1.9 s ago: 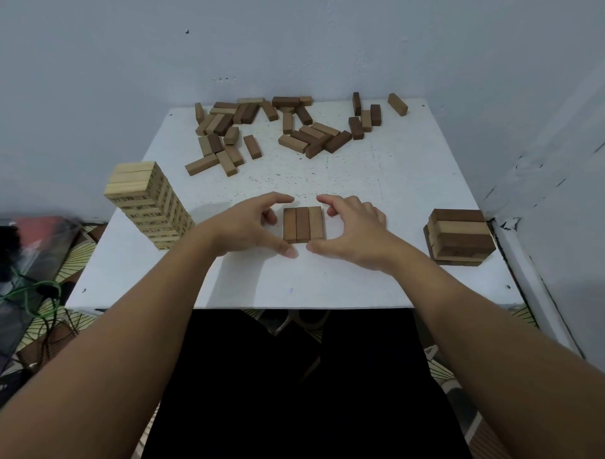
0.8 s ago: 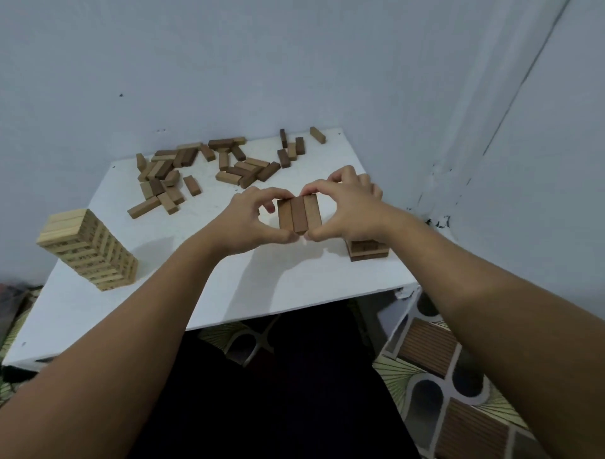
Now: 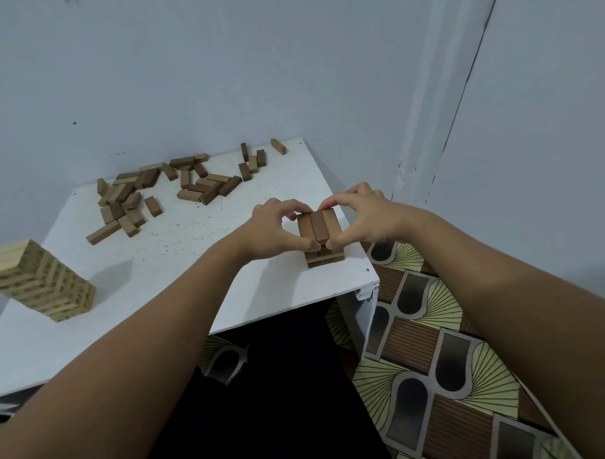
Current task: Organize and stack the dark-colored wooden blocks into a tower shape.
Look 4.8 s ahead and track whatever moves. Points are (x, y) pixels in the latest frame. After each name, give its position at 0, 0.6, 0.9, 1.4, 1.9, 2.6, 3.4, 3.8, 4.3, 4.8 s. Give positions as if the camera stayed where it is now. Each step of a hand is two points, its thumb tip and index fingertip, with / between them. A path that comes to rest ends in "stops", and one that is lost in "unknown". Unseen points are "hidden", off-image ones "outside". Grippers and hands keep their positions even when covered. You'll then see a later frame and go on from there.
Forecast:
light brown wooden block: (279, 146) (279, 146) (279, 146) (279, 146) (279, 146) (279, 146) (279, 146) (276, 145) (270, 148) (269, 172)
dark brown wooden block: (261, 158) (261, 158) (261, 158) (261, 158) (261, 158) (261, 158) (261, 158) (261, 158) (261, 158) (260, 184)
light brown wooden block: (253, 164) (253, 164) (253, 164) (253, 164) (253, 164) (253, 164) (253, 164) (252, 160) (253, 160) (251, 185)
left hand: (319, 243)/(314, 212) (309, 252)/(303, 220) (311, 250)/(305, 220) (314, 252)/(306, 217) (313, 250)/(306, 218) (315, 251)/(307, 218) (252, 185)/(246, 177) (248, 169)/(252, 164) (254, 165)/(264, 163) (252, 191)/(258, 188)
right hand: (327, 244)/(318, 205) (328, 251)/(319, 212) (330, 250)/(319, 214) (330, 249)/(317, 214) (329, 248)/(317, 214) (329, 250)/(314, 214) (280, 178)/(275, 168) (279, 162)/(270, 139) (269, 161)/(259, 155) (265, 189)/(256, 183)

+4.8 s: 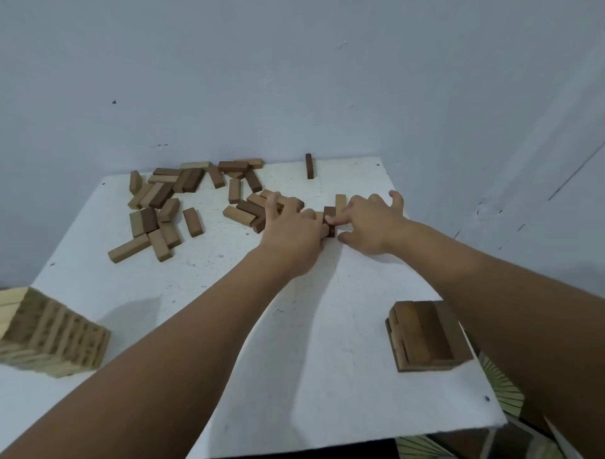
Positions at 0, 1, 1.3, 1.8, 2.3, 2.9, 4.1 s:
light brown wooden block: (341, 203) (268, 333) (267, 344) (271, 346) (264, 352) (249, 361) (242, 361)
dark brown wooden block: (330, 220) (253, 350) (252, 348) (252, 344) (246, 352) (243, 347) (240, 346)
light brown wooden block: (319, 219) (234, 351) (234, 349) (233, 347) (228, 356) (238, 335) (237, 333)
left hand: (321, 230)/(327, 224) (240, 372)/(235, 343) (240, 370)/(237, 344) (238, 370)/(235, 341) (258, 405)/(237, 342) (232, 388)/(243, 332) (229, 393)/(215, 307)
right hand: (337, 229)/(325, 216) (272, 361)/(264, 328) (275, 360)/(261, 347) (283, 354)/(280, 339) (271, 355)/(261, 342) (279, 346)/(272, 325) (254, 381)/(257, 300)

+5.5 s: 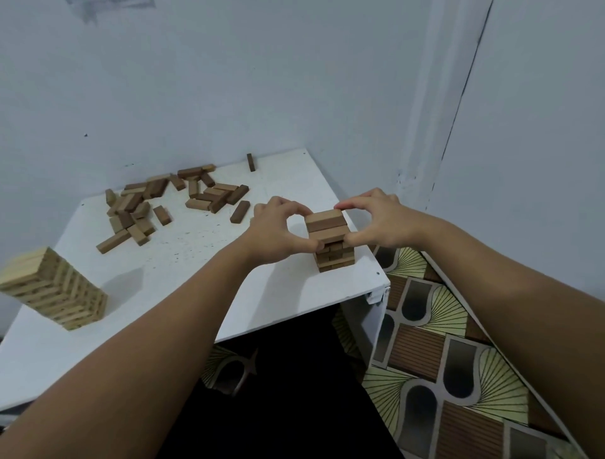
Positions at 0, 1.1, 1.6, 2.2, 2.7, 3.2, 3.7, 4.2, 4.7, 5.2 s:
left hand: (320, 241)/(314, 214) (329, 253)/(318, 216) (323, 250)/(315, 218) (324, 248)/(316, 218) (281, 206)/(282, 211) (302, 210)/(335, 213) (308, 209)/(335, 212) (309, 212)/(334, 213) (309, 209)/(325, 210) (333, 253)/(317, 215)
right hand: (344, 237)/(334, 202) (347, 242)/(337, 208) (346, 244)/(335, 210) (347, 246)/(338, 213) (360, 205)/(354, 201) (353, 211)/(333, 214) (355, 209)/(339, 209) (354, 213)/(332, 210) (357, 207)/(342, 205) (362, 192)/(330, 200)

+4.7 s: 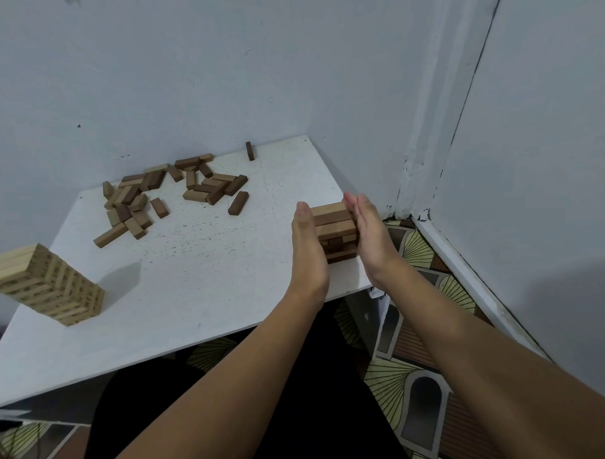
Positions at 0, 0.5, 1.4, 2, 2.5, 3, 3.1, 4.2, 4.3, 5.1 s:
left hand: (306, 200)/(324, 201) (332, 247)/(316, 206) (317, 203)/(293, 196) (309, 196)/(338, 207) (311, 198)/(339, 207) (306, 204)/(337, 205) (309, 198)/(337, 205) (308, 210)/(333, 210) (309, 212)/(333, 211) (194, 212)/(194, 209)
right hand: (358, 197)/(343, 195) (364, 181)/(330, 190) (358, 190)/(337, 190) (353, 199)/(330, 201) (354, 198)/(329, 201) (357, 192)/(331, 193) (356, 192)/(330, 195) (360, 203)/(335, 204) (359, 204)/(332, 207) (236, 182)/(240, 179)

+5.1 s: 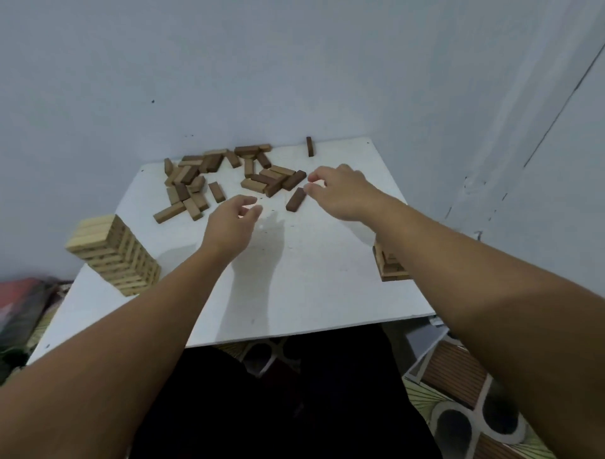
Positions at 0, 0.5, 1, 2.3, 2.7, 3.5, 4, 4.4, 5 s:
dark brown wooden block: (296, 199) (296, 199) (297, 195) (270, 264) (269, 264) (268, 264) (268, 263) (269, 263) (273, 263)
dark brown wooden block: (294, 180) (289, 179) (285, 187) (255, 265) (254, 265) (253, 265) (251, 265) (254, 264) (258, 264)
dark brown wooden block: (275, 187) (271, 184) (253, 192) (241, 269) (241, 268) (241, 266) (240, 265) (244, 265) (246, 265)
left hand: (259, 204)/(256, 200) (271, 196)/(272, 179) (249, 197)/(250, 188) (242, 271)/(241, 266) (249, 283)/(241, 260) (248, 280)/(242, 263) (222, 231)/(215, 220) (235, 235)/(229, 225) (252, 284)/(255, 245)
right hand: (309, 181)/(309, 177) (290, 198)/(294, 174) (291, 205)/(289, 191) (276, 267)/(271, 241) (277, 273)/(276, 243) (276, 272)/(278, 241) (275, 224)/(274, 213) (267, 228)/(272, 216) (264, 283)/(262, 244)

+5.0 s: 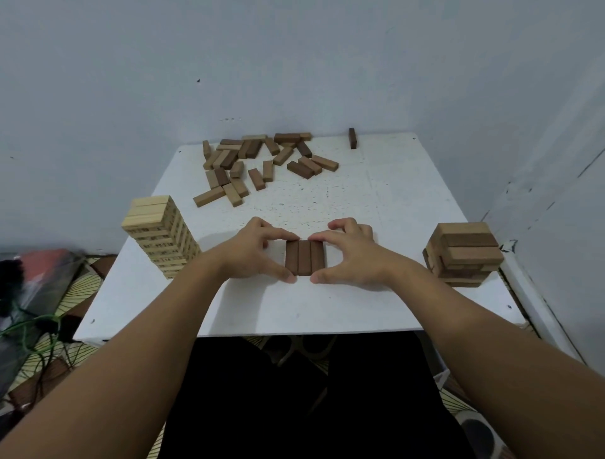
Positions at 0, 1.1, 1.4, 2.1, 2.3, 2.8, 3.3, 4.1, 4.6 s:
dark brown wooden block: (318, 257) (398, 217) (488, 229) (489, 235) stops
dark brown wooden block: (304, 257) (383, 218) (472, 229) (472, 234) stops
dark brown wooden block: (292, 257) (368, 217) (457, 228) (458, 235) (457, 235) (452, 235) stops
left hand: (297, 278)/(299, 237) (378, 245)/(376, 196) (470, 254)/(464, 206) (472, 271)/(452, 210) (466, 267)/(449, 220) (457, 265)/(451, 222) (482, 261)/(466, 217) (486, 261)/(464, 215) (328, 188)/(323, 184)
right hand: (311, 278)/(308, 236) (393, 242)/(384, 191) (482, 253)/(474, 199) (485, 262)/(479, 198) (486, 266)/(477, 212) (486, 264)/(474, 220) (485, 265)/(469, 217) (485, 269)/(467, 215) (428, 174)/(414, 157)

